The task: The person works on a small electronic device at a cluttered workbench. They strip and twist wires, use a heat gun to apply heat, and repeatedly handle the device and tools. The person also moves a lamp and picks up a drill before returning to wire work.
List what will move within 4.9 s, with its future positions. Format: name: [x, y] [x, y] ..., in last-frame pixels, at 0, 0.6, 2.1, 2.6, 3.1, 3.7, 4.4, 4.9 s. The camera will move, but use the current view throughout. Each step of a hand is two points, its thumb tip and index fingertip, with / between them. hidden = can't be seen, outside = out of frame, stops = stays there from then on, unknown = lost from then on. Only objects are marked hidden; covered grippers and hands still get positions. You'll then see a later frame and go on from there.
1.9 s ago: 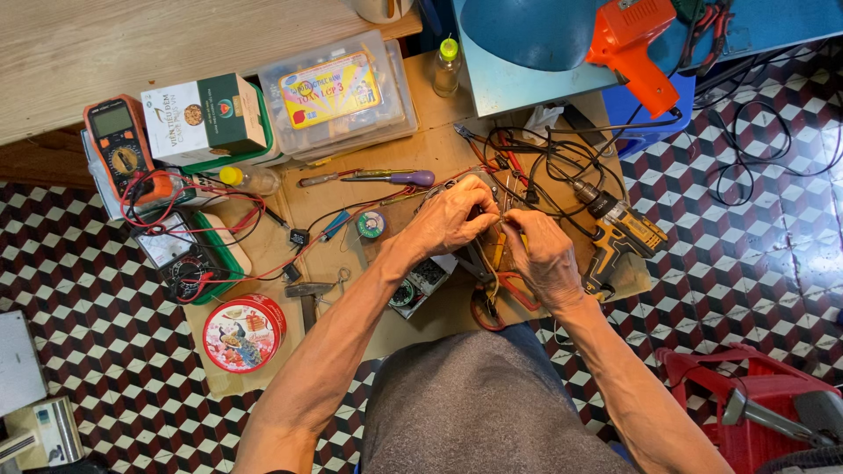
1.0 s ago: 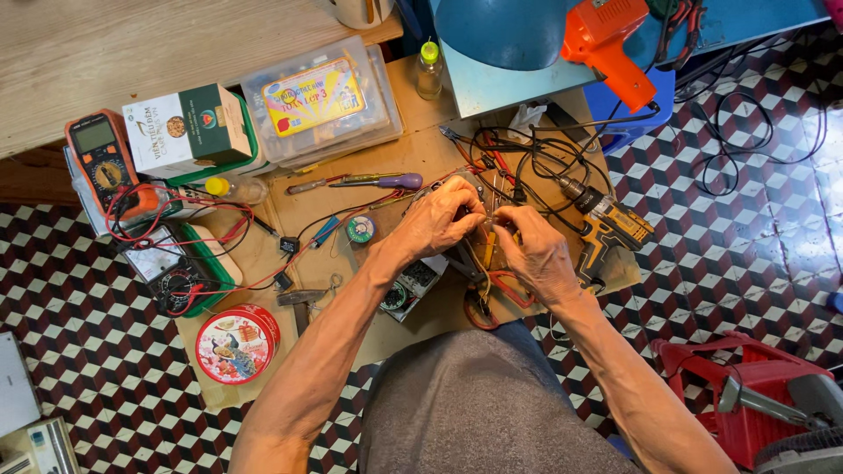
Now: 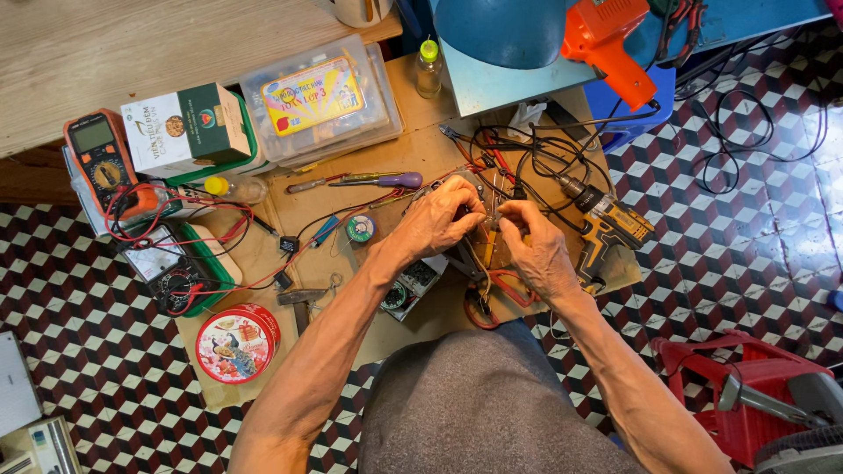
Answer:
red-handled scissors: [486, 280] [486, 280] [598, 315] [504, 277] [510, 272] [506, 274] [520, 225] [531, 228]
small electric motor with wires: [435, 195] [461, 189] [436, 192] [435, 193] [442, 189] [443, 188] [440, 190] [436, 193]
right hand: [506, 223]/[507, 211] [526, 289]/[530, 283] [577, 317]/[592, 321] [483, 296]/[506, 307] [486, 296]/[524, 300] [484, 297]/[508, 301] [520, 243]/[532, 230] [501, 222]/[505, 211]

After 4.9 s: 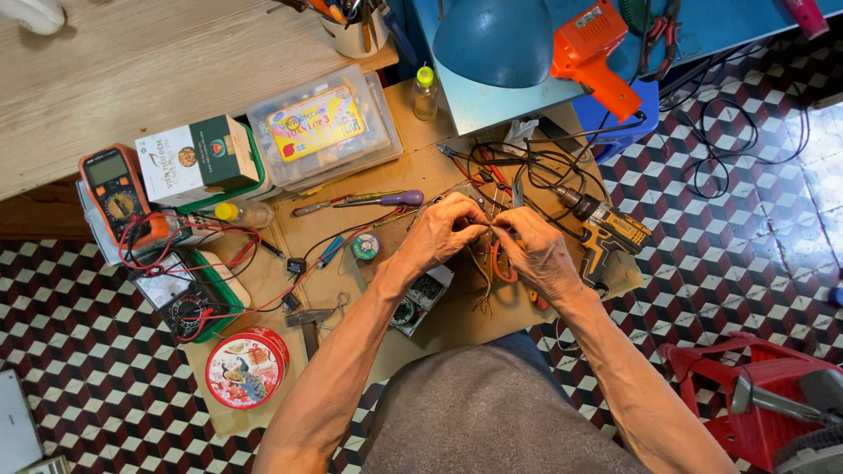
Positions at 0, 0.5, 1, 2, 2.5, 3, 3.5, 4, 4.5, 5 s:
orange soldering gun: [589, 51] [589, 51] [589, 51] [589, 51] [589, 51] [589, 51] [589, 51] [590, 73] [664, 115] [537, 277]
yellow and black cordless drill: [607, 228] [607, 228] [627, 225] [625, 250] [667, 293] [621, 240] [576, 212] stops
small electric motor with wires: [432, 208] [442, 207] [448, 216] stops
left hand: [483, 230]/[481, 220] [485, 232]/[487, 215] [380, 265]/[396, 266] [345, 258]/[351, 247] [348, 266]/[349, 257] [354, 269]/[350, 255] [356, 260]/[351, 247] [360, 260]/[362, 255] [356, 262]/[359, 258] [352, 268]/[354, 265]
right hand: [495, 230]/[498, 219] [539, 231]/[534, 226] [594, 238]/[608, 246] [590, 257]/[594, 244] [640, 292]/[635, 281] [597, 252]/[578, 248] [610, 199]/[614, 210] [571, 112]/[584, 122] [633, 164]/[632, 161] [513, 303]/[512, 269]

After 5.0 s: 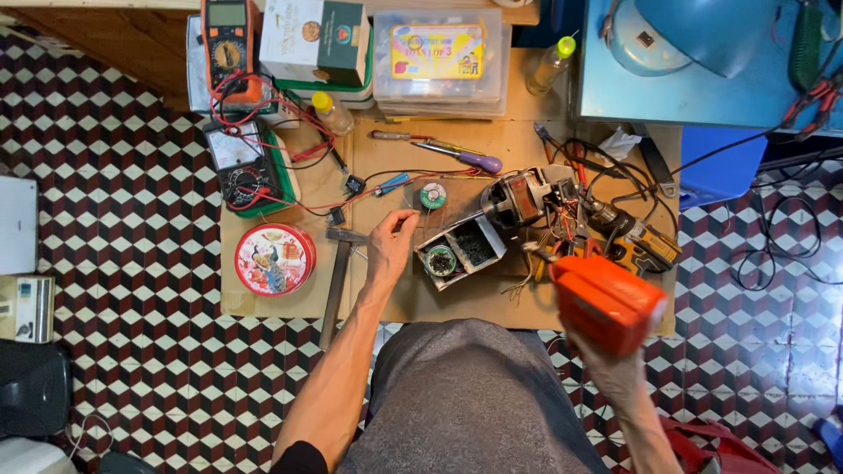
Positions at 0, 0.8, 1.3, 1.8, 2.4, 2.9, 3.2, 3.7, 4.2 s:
orange soldering gun: [606, 303] [518, 297] [509, 279] [510, 300] [509, 316] [532, 330] [562, 352] [594, 363] [582, 354]
open white box with flux tin: [460, 250] [460, 250] [462, 246] [467, 260] [469, 267] [469, 267] [466, 264] [481, 264] [489, 271]
left hand: [413, 218]/[413, 216] [429, 232]/[434, 225] [446, 249]/[446, 243] [448, 251]/[444, 248] [437, 248]/[438, 238] [423, 275]/[411, 257] [421, 264]/[425, 242] [447, 262]/[444, 253] [470, 258]/[456, 257]
right hand: [562, 317]/[572, 285] [500, 320]/[502, 302] [491, 309]/[491, 299] [472, 295]/[469, 298] [469, 307]/[463, 313] [495, 330]/[484, 330] [522, 350]/[506, 345] [555, 357]/[544, 347] [539, 357]/[529, 352]

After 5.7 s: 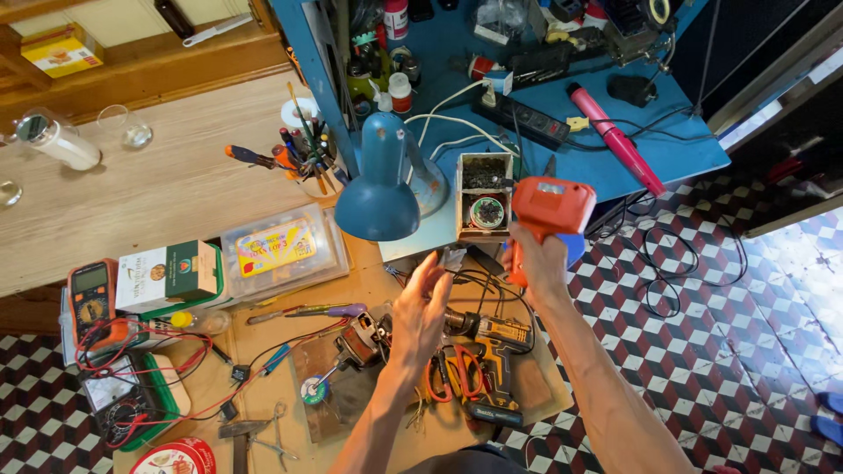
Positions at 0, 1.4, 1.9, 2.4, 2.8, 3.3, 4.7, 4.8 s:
orange soldering gun: [549, 211] [528, 188] [517, 199] [509, 198] [457, 322] [438, 400] [422, 433] [421, 434]
blue desk lamp: [377, 198] [420, 163] [372, 201] stops
left hand: [445, 282]/[432, 258] [443, 144]/[395, 113] [266, 319]/[257, 305] [259, 431]/[257, 414] [250, 415]/[253, 404] [325, 438]/[329, 419] [344, 360]/[348, 350] [341, 365]/[344, 356]
right hand: [515, 227]/[513, 235] [495, 204]/[499, 209] [485, 216]/[489, 221] [475, 214]/[474, 217] [421, 342]/[427, 324] [400, 415]/[409, 401] [384, 444]/[391, 429] [384, 446]/[394, 430]

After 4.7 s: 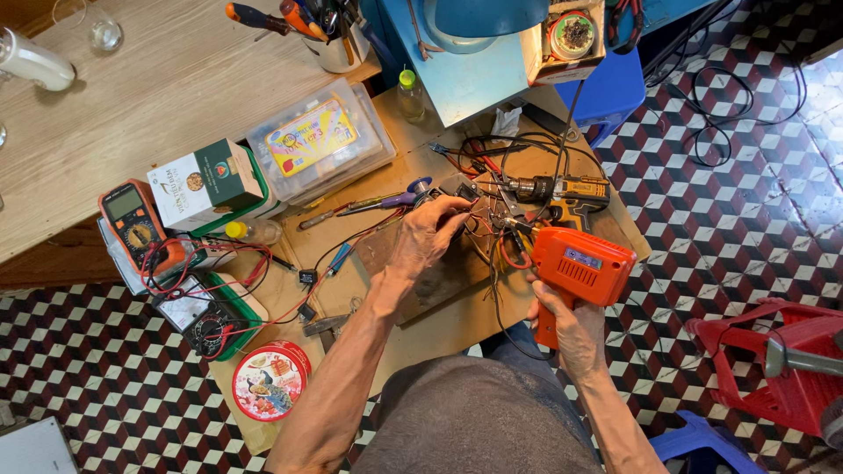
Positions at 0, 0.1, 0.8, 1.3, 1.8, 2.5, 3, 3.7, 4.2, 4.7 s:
left hand: [464, 219]/[465, 209] [462, 224]/[462, 215] [463, 227]/[456, 220] stops
right hand: [539, 285]/[535, 274] [541, 287]/[539, 274] [538, 290]/[538, 278] [536, 289]/[537, 276] [533, 286]/[534, 277] [528, 286]/[529, 281] [525, 291]/[524, 286] [526, 293]/[522, 289] stops

